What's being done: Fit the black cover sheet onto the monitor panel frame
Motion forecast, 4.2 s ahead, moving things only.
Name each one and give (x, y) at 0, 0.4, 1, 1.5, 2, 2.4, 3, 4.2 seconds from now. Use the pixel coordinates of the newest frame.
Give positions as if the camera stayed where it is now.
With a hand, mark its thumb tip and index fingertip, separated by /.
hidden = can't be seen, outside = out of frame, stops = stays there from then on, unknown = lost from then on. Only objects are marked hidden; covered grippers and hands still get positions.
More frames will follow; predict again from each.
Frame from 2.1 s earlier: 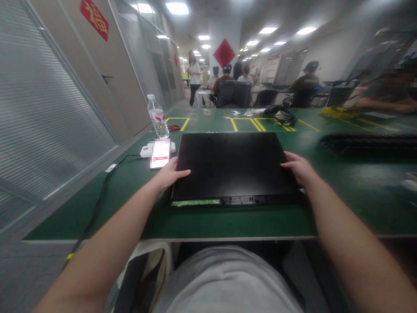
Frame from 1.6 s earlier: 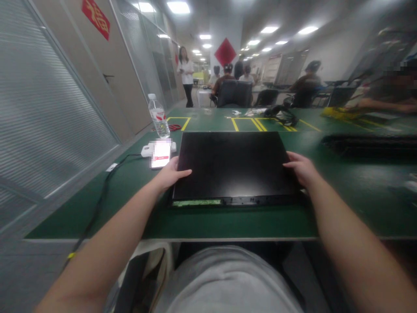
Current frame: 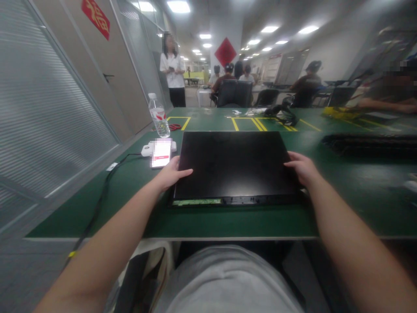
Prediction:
black cover sheet: (236, 162) (236, 162) (236, 161) (236, 162) (231, 163) (224, 161) (228, 165) (232, 167)
left hand: (196, 172)/(190, 159) (195, 172)/(190, 159) (196, 172)/(190, 159) (195, 172)/(188, 160) (191, 168)/(187, 161) (183, 163)/(180, 157) (188, 166)/(187, 159) (191, 170)/(188, 159)
right hand: (283, 164)/(281, 153) (283, 165)/(282, 153) (284, 164)/(283, 153) (283, 165)/(281, 154) (288, 159)/(290, 149) (283, 158)/(281, 150) (288, 152)/(285, 153) (283, 157)/(283, 158)

